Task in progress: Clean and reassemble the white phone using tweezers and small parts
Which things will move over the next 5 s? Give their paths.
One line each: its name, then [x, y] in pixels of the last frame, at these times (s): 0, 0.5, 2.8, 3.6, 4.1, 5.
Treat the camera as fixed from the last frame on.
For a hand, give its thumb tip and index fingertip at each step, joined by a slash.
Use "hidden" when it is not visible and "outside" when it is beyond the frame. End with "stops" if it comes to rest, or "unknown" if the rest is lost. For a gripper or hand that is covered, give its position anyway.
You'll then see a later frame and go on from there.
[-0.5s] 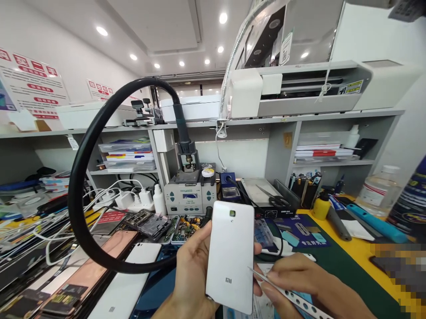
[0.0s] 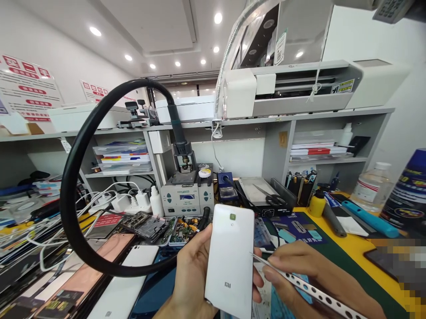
metal tweezers: hidden [308, 285] [330, 288] [308, 294] [310, 294] [321, 295]
left hand: [216, 224]/[257, 242] [219, 225]/[260, 253] [214, 222]/[251, 239] [216, 225]/[247, 232] [217, 226]/[245, 233] [220, 226]/[248, 237]

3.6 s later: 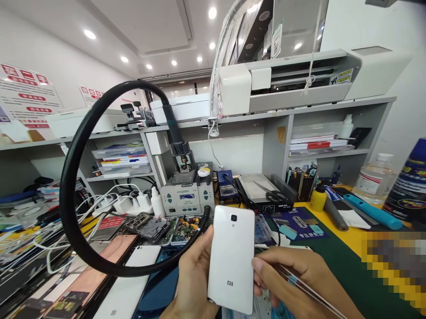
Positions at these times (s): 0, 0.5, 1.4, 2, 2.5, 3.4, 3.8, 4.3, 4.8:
metal tweezers: [306, 289] [308, 289] [318, 290] [309, 289] [305, 287] [304, 282] [305, 282] [306, 282] [326, 274]
right hand: [254, 264]/[252, 285] [252, 260]/[252, 291] [247, 277]/[253, 300] [248, 271]/[255, 295] [249, 263]/[253, 289] [250, 259]/[252, 284] [250, 257]/[250, 280] [249, 262]/[252, 282] [262, 228]/[264, 248]

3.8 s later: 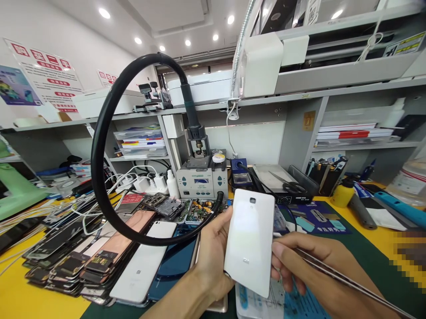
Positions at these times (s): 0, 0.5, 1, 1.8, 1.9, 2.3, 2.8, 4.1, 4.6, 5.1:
white Mi phone: [250, 241] [250, 241] [245, 234] [244, 237] [244, 237] [246, 240] [244, 237] [239, 227] stops
metal tweezers: [333, 273] [334, 274] [361, 268] [315, 225] [315, 227] [330, 235] stops
left hand: [232, 207]/[261, 215] [232, 208]/[261, 216] [233, 205]/[263, 215] [239, 209]/[253, 209] [238, 208]/[255, 211] [241, 210]/[257, 213] [238, 210]/[254, 212] [221, 203]/[253, 207] [221, 203]/[248, 203] [220, 204]/[244, 201]
right hand: [270, 242]/[267, 264] [268, 247]/[270, 265] [285, 216]/[284, 236] [325, 223]/[330, 221] [327, 226]/[331, 225] [317, 214]/[319, 209] [313, 208]/[315, 206] [268, 269]/[278, 283] [266, 264]/[275, 279] [262, 264]/[277, 278]

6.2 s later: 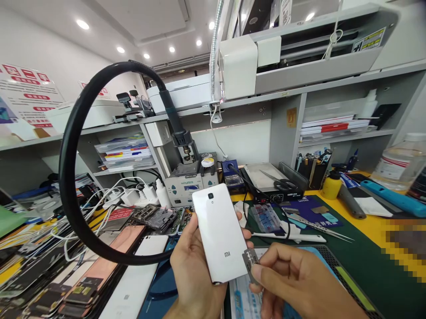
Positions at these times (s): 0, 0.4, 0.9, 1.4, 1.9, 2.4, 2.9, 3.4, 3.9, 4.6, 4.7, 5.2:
white Mi phone: [220, 233] [221, 233] [220, 234] [222, 236] [222, 234] [227, 237] [232, 239] [232, 237] [232, 238] [232, 236] [232, 236] [227, 235]
left hand: [202, 213]/[228, 206] [203, 213]/[227, 206] [204, 212]/[233, 209] [204, 212]/[235, 210] [205, 210]/[233, 205] [210, 211]/[241, 210] [215, 213]/[249, 217] [213, 212]/[248, 217] [213, 213]/[247, 216] [215, 212]/[244, 211] [215, 212]/[244, 211] [209, 210]/[244, 215]
right hand: [244, 270]/[258, 281] [247, 261]/[255, 279] [245, 260]/[258, 275] [245, 257]/[258, 271] [249, 264]/[262, 279] [246, 272]/[267, 282] [254, 264]/[259, 280] [252, 269]/[263, 279] [255, 263]/[260, 278] [251, 265]/[262, 280] [252, 262]/[262, 277] [281, 281]/[256, 271]

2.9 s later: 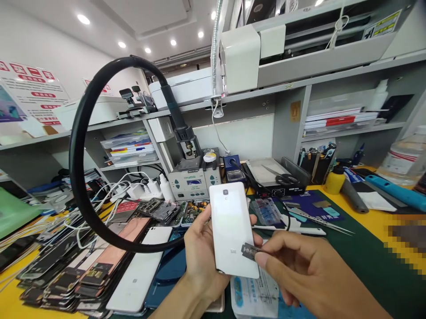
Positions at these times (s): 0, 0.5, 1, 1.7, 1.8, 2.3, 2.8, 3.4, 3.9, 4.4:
razor blade: [251, 253] [251, 252] [251, 251] [250, 252] [250, 251] [246, 257] [247, 260] [249, 262] stops
left hand: [216, 205]/[249, 209] [214, 204]/[248, 209] [214, 205]/[247, 208] [216, 204]/[245, 204] [216, 204]/[245, 203] [210, 202]/[245, 207] [211, 202]/[242, 203] stops
right hand: [252, 252]/[258, 267] [251, 256]/[261, 266] [254, 251]/[259, 265] [251, 253]/[260, 267] [251, 250]/[260, 265] [278, 268]/[255, 258] [287, 270]/[259, 261] [286, 269]/[260, 262] [280, 272]/[257, 264] [279, 272]/[260, 266]

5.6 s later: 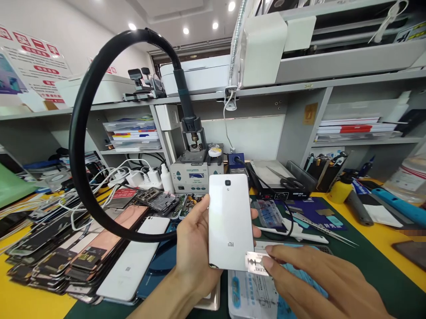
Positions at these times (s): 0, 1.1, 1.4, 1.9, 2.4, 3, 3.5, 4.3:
metal tweezers: [328, 233] [328, 233] [328, 233] [328, 233] [328, 233] [328, 233] [328, 233] [353, 183]
razor blade: [257, 263] [256, 259] [254, 259] [286, 233] [304, 219] [316, 209] hidden hidden
left hand: [213, 194]/[246, 196] [215, 193]/[248, 198] [217, 193]/[249, 198] [218, 194]/[244, 196] [218, 196]/[228, 192] [229, 204]/[237, 205] [230, 206]/[229, 200] [220, 194]/[245, 194]
right hand: [296, 280]/[269, 268] [299, 275]/[268, 262] [298, 276]/[268, 263] [296, 221]/[288, 219] [317, 203]/[321, 209] [315, 207]/[316, 211] [308, 209]/[310, 211] [342, 189]/[344, 196]

